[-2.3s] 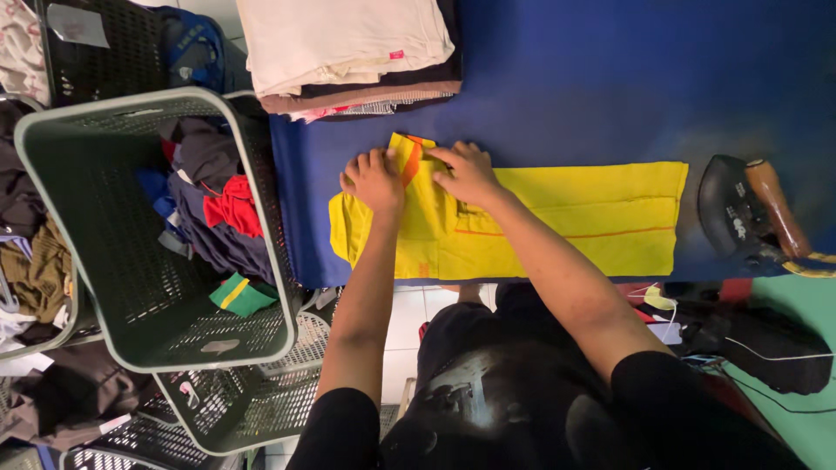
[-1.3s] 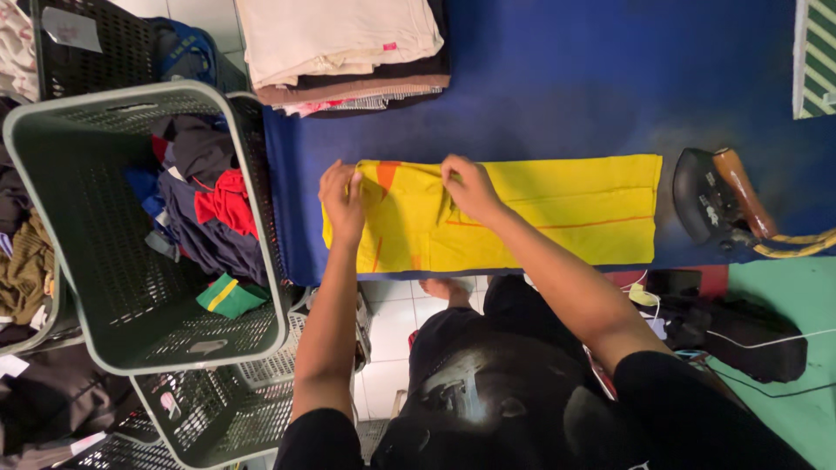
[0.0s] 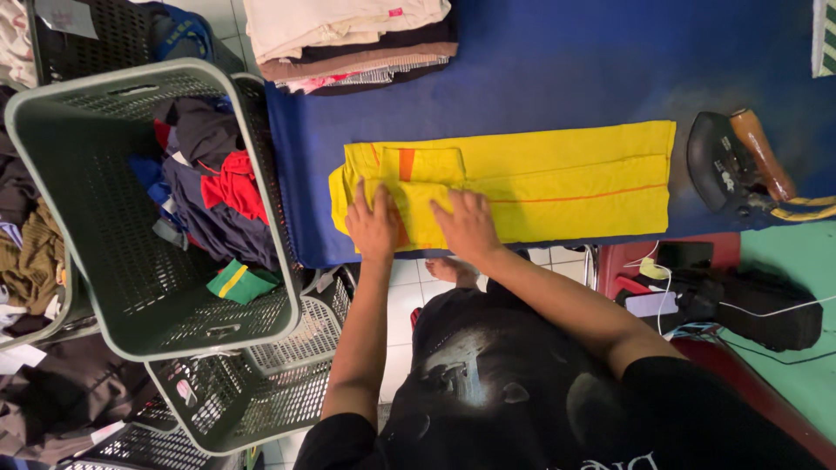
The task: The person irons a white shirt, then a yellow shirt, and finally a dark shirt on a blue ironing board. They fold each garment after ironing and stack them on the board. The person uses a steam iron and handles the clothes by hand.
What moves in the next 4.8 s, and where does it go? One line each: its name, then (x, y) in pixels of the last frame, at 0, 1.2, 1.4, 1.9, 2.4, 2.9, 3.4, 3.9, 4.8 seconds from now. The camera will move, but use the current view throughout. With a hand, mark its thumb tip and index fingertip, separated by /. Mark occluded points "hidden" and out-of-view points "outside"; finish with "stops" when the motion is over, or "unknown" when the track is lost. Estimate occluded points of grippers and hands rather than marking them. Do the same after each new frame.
steam iron with wooden handle: (733, 164) (733, 164) (733, 164) (729, 161) (520, 221) (642, 192) (628, 188) (719, 153) (726, 169)
left hand: (389, 201)/(381, 183) (360, 245)/(351, 251) (357, 243)/(349, 253) (353, 239)/(343, 248) (357, 238)/(347, 244) (364, 237)/(357, 241) (361, 236)/(352, 238) (353, 234)/(341, 240) (503, 216)/(508, 196)
right hand: (445, 219)/(431, 201) (583, 198)/(598, 172) (618, 189)/(637, 164) (733, 157)/(740, 130) (512, 239)/(496, 205) (653, 183)/(681, 151) (636, 177)/(657, 147) (705, 167)/(766, 116) (604, 180)/(605, 164)

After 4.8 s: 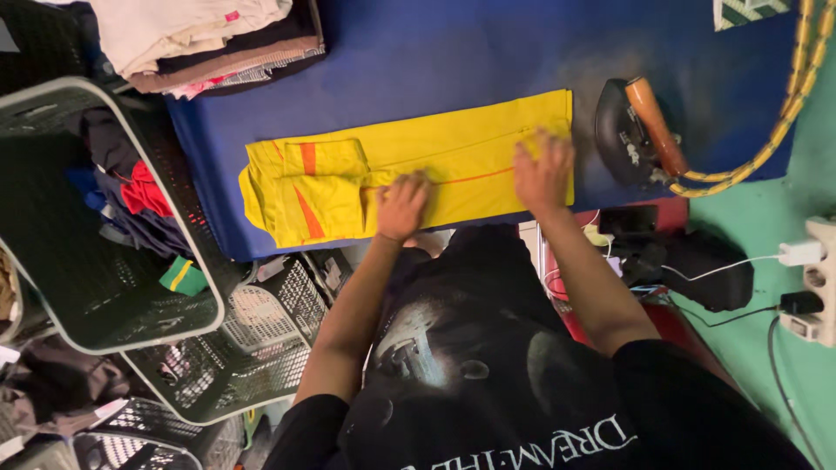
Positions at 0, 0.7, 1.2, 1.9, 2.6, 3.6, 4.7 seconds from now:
steam iron with wooden handle: (636, 134) (642, 126) (415, 213) (446, 153) (310, 204) (396, 171) (646, 138)
left hand: (426, 197)/(429, 176) (321, 240)/(298, 231) (300, 237)/(295, 239) (331, 258)/(312, 247) (346, 297)/(348, 293) (350, 313)/(351, 311) (469, 191)/(474, 159)
right hand: (520, 154)/(519, 138) (651, 129)/(657, 89) (432, 217)/(412, 196) (464, 151)/(451, 118) (329, 198)/(315, 174) (405, 172)/(405, 142) (543, 164)/(585, 129)

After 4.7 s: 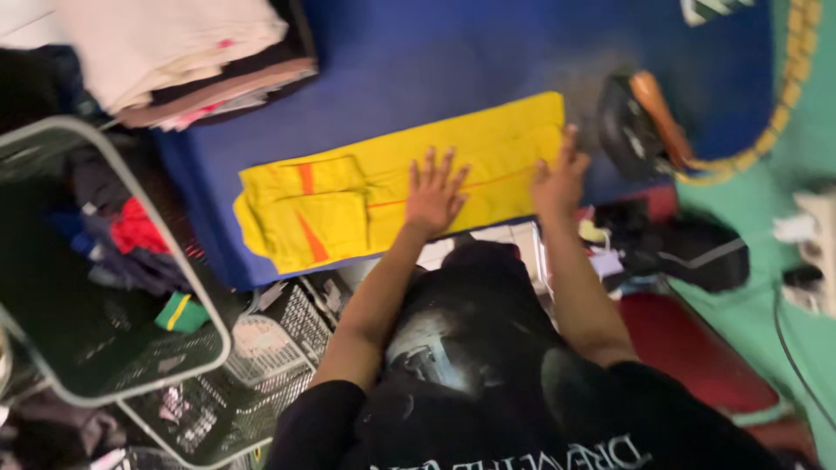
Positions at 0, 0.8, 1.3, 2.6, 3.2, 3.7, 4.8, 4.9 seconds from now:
yellow collared shirt with orange trim: (405, 185) (337, 204) (342, 204) (342, 201) (343, 203) (338, 184) (433, 164) (433, 164)
left hand: (468, 196)/(470, 164) (291, 202)/(303, 191) (326, 211)/(327, 180) (336, 216)/(319, 192) (324, 246)/(288, 245) (298, 215)/(278, 196) (413, 198)/(386, 152) (419, 202)/(386, 156)
right hand: (538, 163)/(576, 125) (318, 256)/(302, 219) (374, 189)/(375, 156) (373, 199)/(376, 168) (293, 177)/(290, 158) (372, 143)/(369, 119) (442, 145)/(443, 109) (441, 149)/(443, 108)

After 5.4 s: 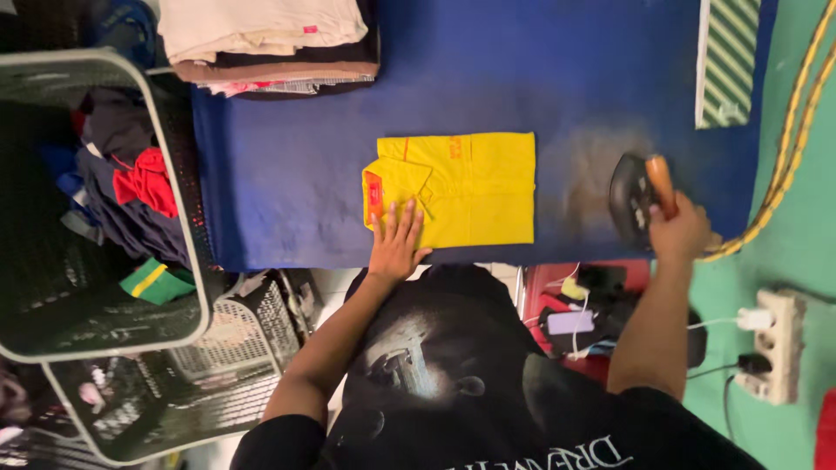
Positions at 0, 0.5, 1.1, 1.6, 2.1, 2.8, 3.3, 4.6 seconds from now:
yellow collared shirt with orange trim: (452, 191) (447, 187) (448, 198) (451, 184) (451, 184) (451, 184) (451, 184) (376, 100)
steam iron with wooden handle: (644, 200) (504, 172) (438, 156) (498, 187) (432, 218) (461, 164) (612, 190) hidden
left hand: (431, 248)/(419, 210) (440, 258)/(424, 223) (428, 273)/(419, 242) (376, 265)/(373, 255) (353, 298)/(349, 300) (329, 313)/(325, 310) (327, 289)/(321, 281) (256, 152)/(260, 98)
right hand: (649, 211)/(675, 192) (517, 172)/(514, 151) (448, 138)/(441, 125) (515, 175)/(509, 149) (445, 220)/(423, 199) (475, 154)/(472, 132) (613, 184)/(642, 166) (517, 129)/(513, 95)

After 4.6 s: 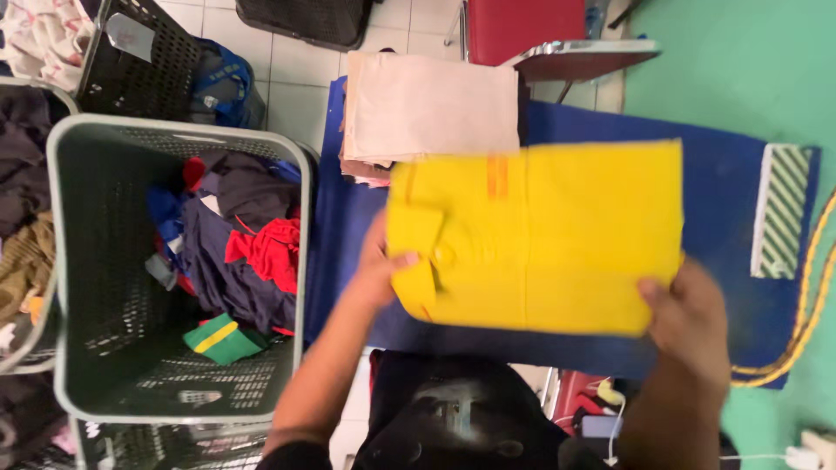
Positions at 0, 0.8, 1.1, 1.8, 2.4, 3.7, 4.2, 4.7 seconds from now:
yellow collared shirt with orange trim: (536, 238) (441, 113) (439, 112) (435, 122) stops
dark navy garment with white band: (222, 274) (222, 274) (222, 274) (213, 264) (222, 264) (530, 259) (520, 316) (475, 278)
left hand: (414, 259)/(413, 207) (349, 88)/(306, 47) (402, 123)/(388, 88) (219, 242)/(180, 238) (286, 247)/(281, 234) (457, 285)/(456, 269) (384, 227)/(388, 216) (531, 330)/(540, 307)
right hand: (643, 279)/(639, 248) (513, 139)/(548, 104) (508, 142)/(525, 107) (502, 254)/(514, 225) (495, 261)/(505, 229) (562, 313)/(581, 304) (699, 316)/(700, 302) (570, 300)/(563, 295)

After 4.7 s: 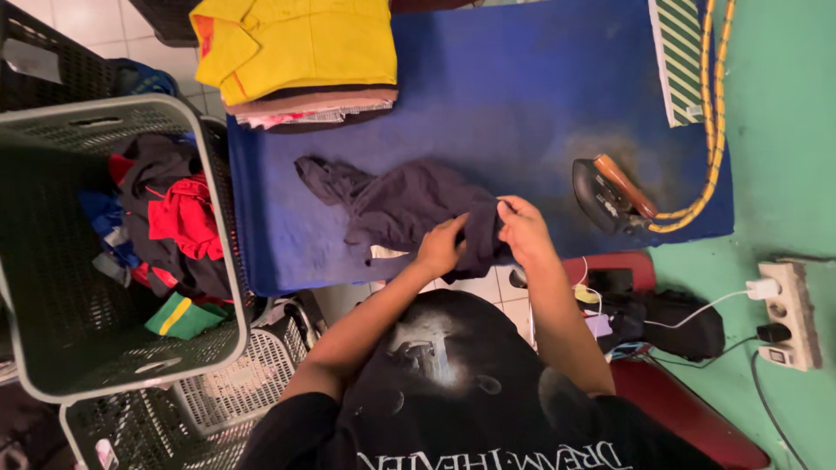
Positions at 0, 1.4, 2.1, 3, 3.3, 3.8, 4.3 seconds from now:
dark navy garment with white band: (411, 209) (461, 203) (443, 192) (442, 204) (452, 196) (449, 203) (475, 185)
left hand: (466, 237)/(469, 213) (404, 216)/(399, 213) (404, 219)/(410, 212) (359, 177)/(363, 152) (338, 197)/(343, 175) (429, 214)/(424, 208) (509, 300)/(516, 282)
right hand: (497, 199)/(491, 197) (627, 154)/(620, 148) (498, 212)/(498, 203) (532, 205)/(523, 180) (561, 188)/(571, 179) (446, 250)/(438, 245) (478, 110)/(444, 94)

